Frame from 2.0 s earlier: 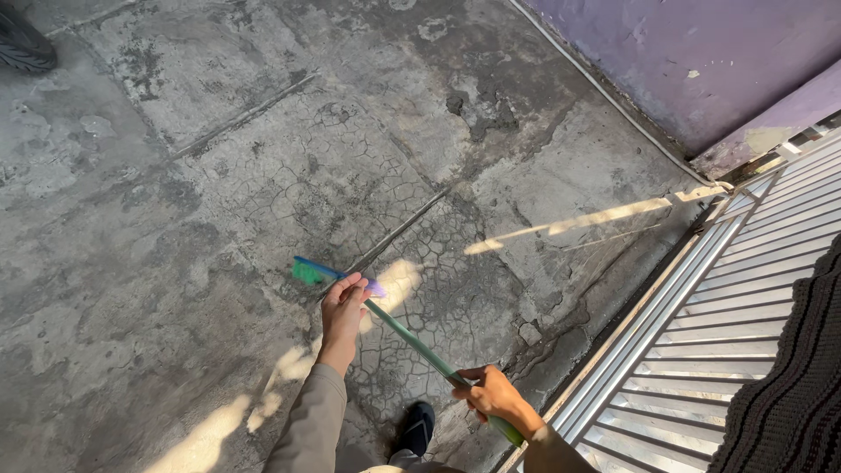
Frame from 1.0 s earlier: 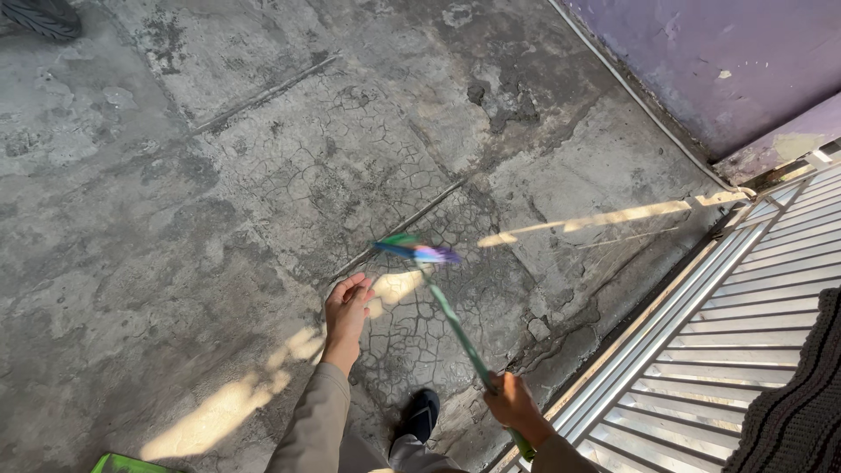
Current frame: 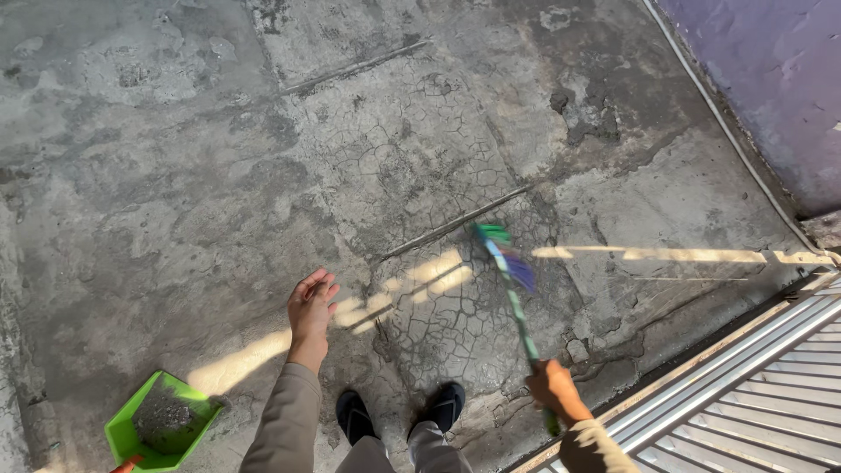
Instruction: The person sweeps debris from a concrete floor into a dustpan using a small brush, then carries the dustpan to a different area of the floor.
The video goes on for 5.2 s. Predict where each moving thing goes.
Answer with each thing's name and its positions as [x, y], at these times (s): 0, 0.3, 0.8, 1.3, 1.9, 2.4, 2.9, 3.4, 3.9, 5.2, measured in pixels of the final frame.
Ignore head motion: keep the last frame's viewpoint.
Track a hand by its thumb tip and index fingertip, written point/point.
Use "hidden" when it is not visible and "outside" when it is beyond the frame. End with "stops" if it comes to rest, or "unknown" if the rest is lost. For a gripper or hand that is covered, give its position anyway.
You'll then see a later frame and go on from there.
green-handled broom: [516, 310] [399, 325] [489, 297] [364, 331] [503, 294] [562, 311] [463, 293] [655, 289] [541, 263] [538, 200]
left hand: [325, 280]/[326, 272] [314, 284]/[315, 276] [260, 297]/[262, 288] [228, 304]/[230, 294] [255, 289]/[258, 279] [335, 271]/[336, 263] [427, 238]/[427, 233] [466, 223]/[465, 218] [486, 204]/[485, 200] [506, 109]/[506, 107]
right hand: [528, 379]/[534, 376] [437, 390]/[437, 386] [510, 362]/[508, 347] [386, 389]/[390, 388] [541, 363]/[538, 355] [561, 348]/[550, 347] [519, 348]/[508, 335] [660, 339]/[654, 341] [553, 312]/[548, 314] [550, 240]/[548, 246]

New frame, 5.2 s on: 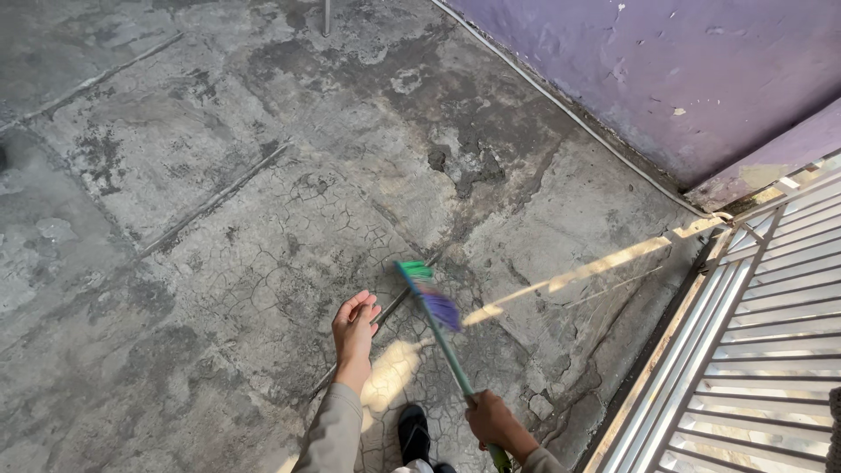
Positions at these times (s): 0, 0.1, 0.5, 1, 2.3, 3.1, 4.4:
green-handled broom: [447, 355] [427, 351] [490, 331] [645, 315] [683, 276] [523, 244] [506, 201]
left hand: [367, 302]/[369, 293] [364, 295]/[366, 286] [375, 265]/[376, 258] [407, 257]/[406, 251] [467, 233]/[465, 230] [481, 189]/[478, 187] [453, 135]/[453, 132]
right hand: [473, 406]/[475, 408] [460, 396]/[462, 398] [558, 398]/[550, 388] [632, 354]/[638, 368] [685, 319]/[694, 328] [586, 290]/[575, 284] [575, 235]/[563, 233]

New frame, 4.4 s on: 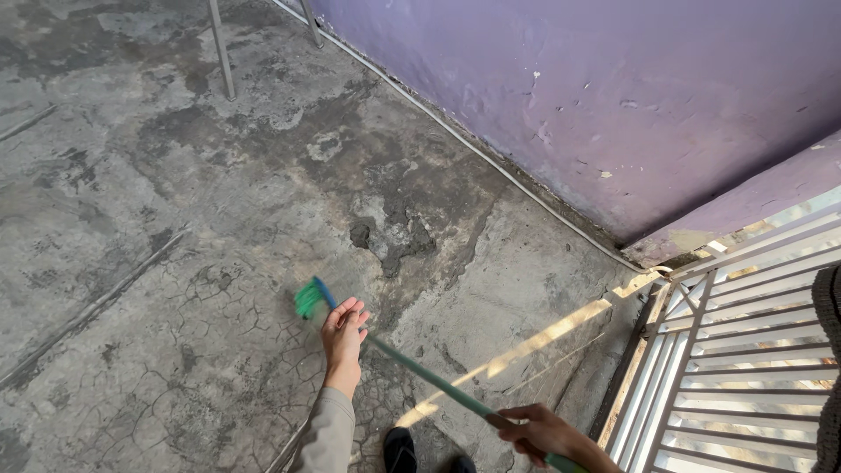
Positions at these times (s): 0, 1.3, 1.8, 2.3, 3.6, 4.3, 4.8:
green-handled broom: [427, 376] [479, 311] [553, 265] [479, 359] outside [435, 422] outside
left hand: [353, 309]/[356, 299] [419, 289]/[414, 284] [407, 353]/[400, 347] [394, 429]/[386, 421] outside outside outside
right hand: [505, 435]/[495, 418] [538, 353]/[536, 355] [604, 304]/[602, 300] [525, 405]/[519, 394] outside [485, 469]/[482, 461] outside

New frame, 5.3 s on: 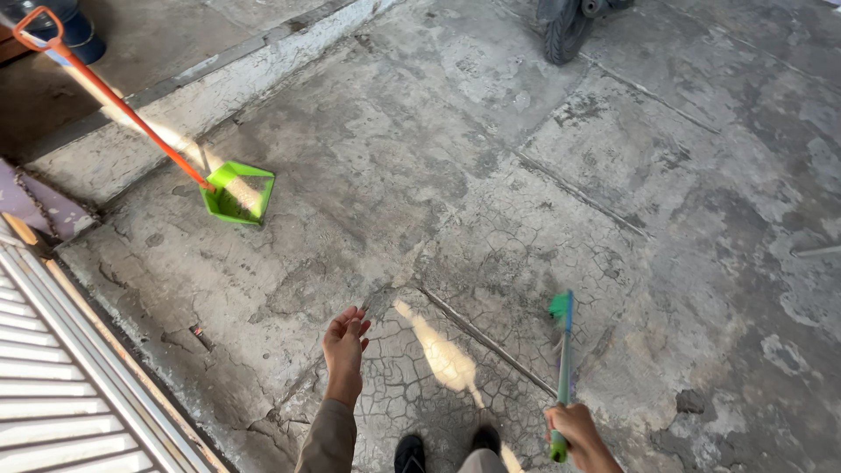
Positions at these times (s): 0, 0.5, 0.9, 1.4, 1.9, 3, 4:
green-handled broom: [565, 371] [457, 306] [574, 295] [571, 296] [504, 233] [408, 216] [306, 175]
left hand: [354, 319]/[357, 311] [352, 323]/[353, 315] [370, 303]/[371, 296] [399, 271]/[399, 267] [374, 256]/[373, 251] [283, 214]/[286, 211] [192, 193]/[197, 190]
right hand: [546, 417]/[551, 422] [471, 346]/[470, 351] [596, 374]/[595, 372] [542, 342]/[544, 349] [542, 281]/[537, 278] [453, 250]/[456, 249] [318, 200]/[318, 208]

